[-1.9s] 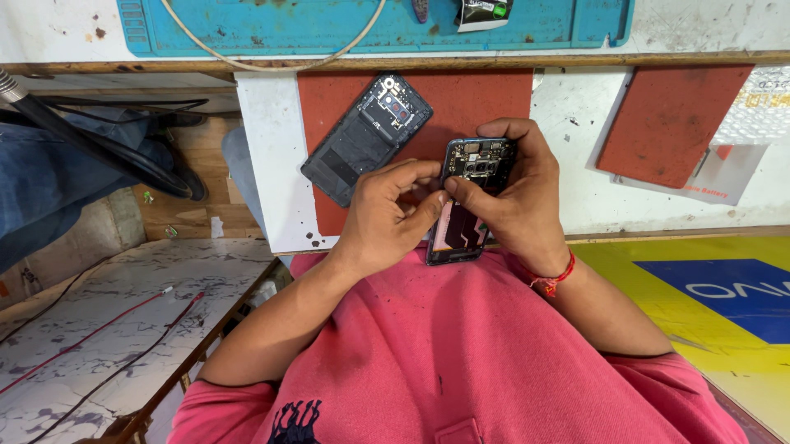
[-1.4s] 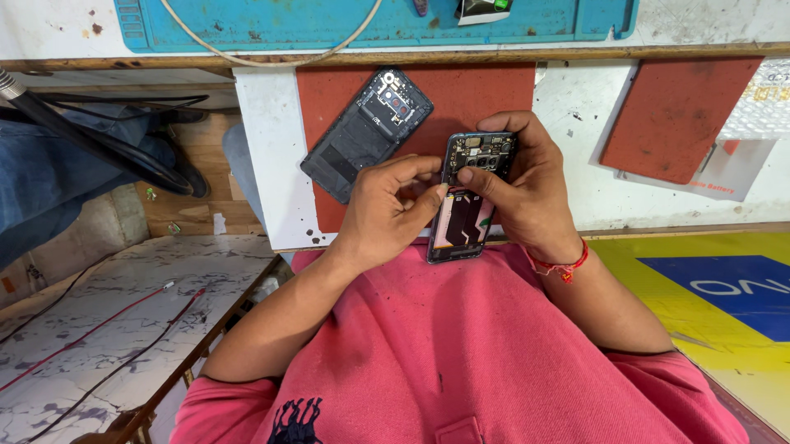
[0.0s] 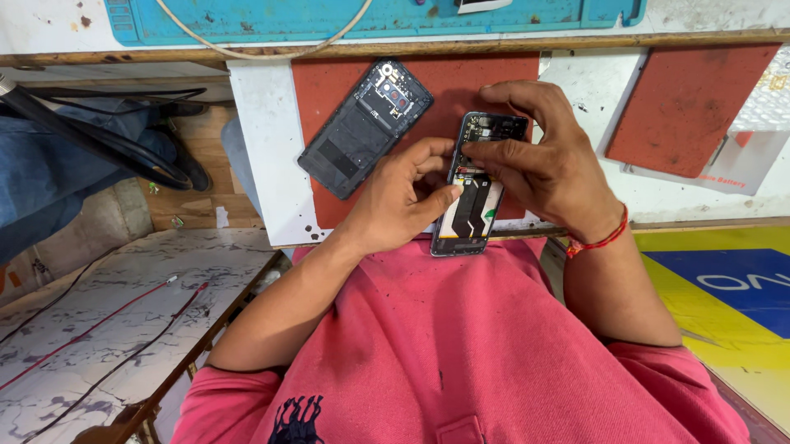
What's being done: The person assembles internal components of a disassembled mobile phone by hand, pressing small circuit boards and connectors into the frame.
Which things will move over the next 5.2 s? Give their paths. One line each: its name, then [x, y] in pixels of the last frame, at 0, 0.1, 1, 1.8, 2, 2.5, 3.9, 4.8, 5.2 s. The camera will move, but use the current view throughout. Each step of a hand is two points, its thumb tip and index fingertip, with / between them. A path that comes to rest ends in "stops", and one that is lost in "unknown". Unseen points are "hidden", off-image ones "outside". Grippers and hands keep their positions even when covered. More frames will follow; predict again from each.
left hand: [459, 190]/[463, 148] [459, 188]/[464, 147] [460, 182]/[468, 143] [464, 184]/[474, 148] [464, 185]/[474, 154] [465, 167]/[476, 152] [465, 173]/[472, 163] [456, 178]/[464, 164] [452, 176]/[457, 174]
right hand: [482, 167]/[471, 149] [485, 166]/[475, 149] [493, 160]/[486, 140] [494, 176]/[492, 152] [492, 176]/[490, 152] [492, 176]/[488, 152] [483, 158]/[495, 109] [496, 159]/[487, 112] [499, 160]/[489, 118]

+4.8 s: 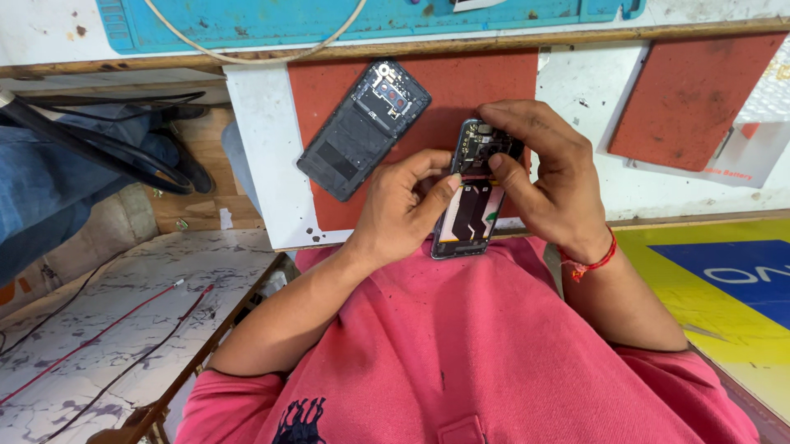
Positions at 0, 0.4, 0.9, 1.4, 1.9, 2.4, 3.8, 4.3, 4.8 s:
opened smartphone with exposed circuit board and battery: [474, 189] [473, 192] [475, 193] [477, 194] [473, 185] [461, 190] [475, 182] [487, 154] [493, 147]
left hand: [455, 180]/[463, 165] [451, 178]/[456, 175] [453, 179]/[459, 170] [459, 178]/[462, 171] [442, 174]/[448, 170] [437, 167]/[430, 185] [462, 155]/[458, 160] [478, 130]/[470, 130] [466, 132]/[457, 148]
right hand: [495, 160]/[484, 114] [497, 162]/[486, 119] [475, 165]/[484, 122] [480, 167]/[489, 124] [502, 151]/[513, 90] [487, 169]/[484, 113] [488, 153]/[490, 118] [505, 127]/[506, 90] [553, 105]/[603, 57]

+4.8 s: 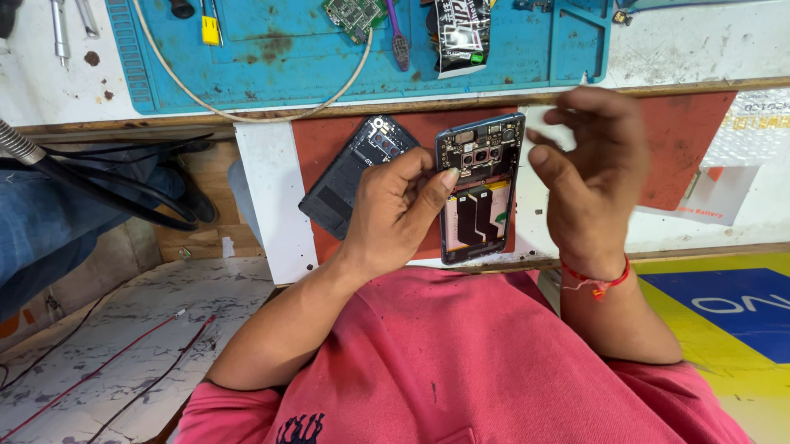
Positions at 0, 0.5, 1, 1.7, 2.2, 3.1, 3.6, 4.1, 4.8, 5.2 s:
opened smartphone with exposed circuit board and battery: [478, 187] [478, 186] [475, 191] [470, 193] [464, 196] [470, 196] [467, 200] [472, 199] [466, 203] [465, 202]
left hand: [453, 175]/[445, 188] [459, 185]/[450, 190] [459, 183]/[445, 186] [458, 184]/[440, 191] [453, 181]/[440, 184] [460, 187]/[442, 189] [433, 183]/[447, 180] [425, 198]/[435, 185] [431, 200]/[433, 184] [436, 207]/[439, 196]
right hand: [530, 151]/[571, 111] [486, 174]/[503, 138] [479, 181]/[500, 144] [486, 178]/[497, 154] [490, 190]/[490, 154] [484, 182]/[496, 161] [480, 179]/[484, 145] [485, 176]/[493, 143] [478, 182]/[487, 148] [478, 185]/[489, 151]

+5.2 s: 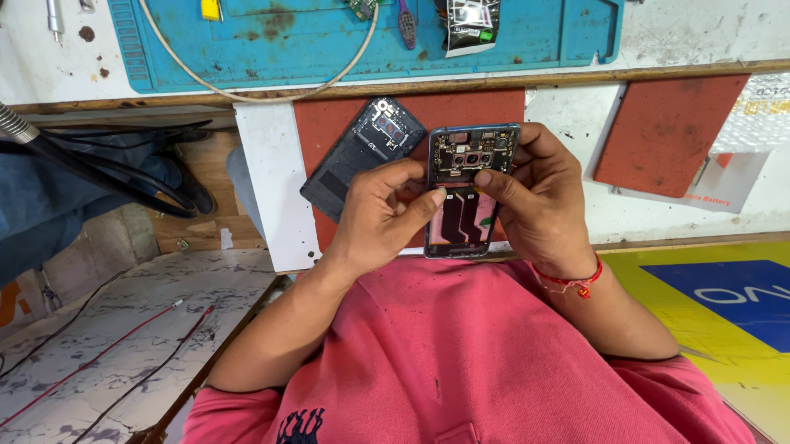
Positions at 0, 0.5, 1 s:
right hand: [483, 173]/[495, 137] [462, 189]/[488, 126] [463, 188]/[494, 116]

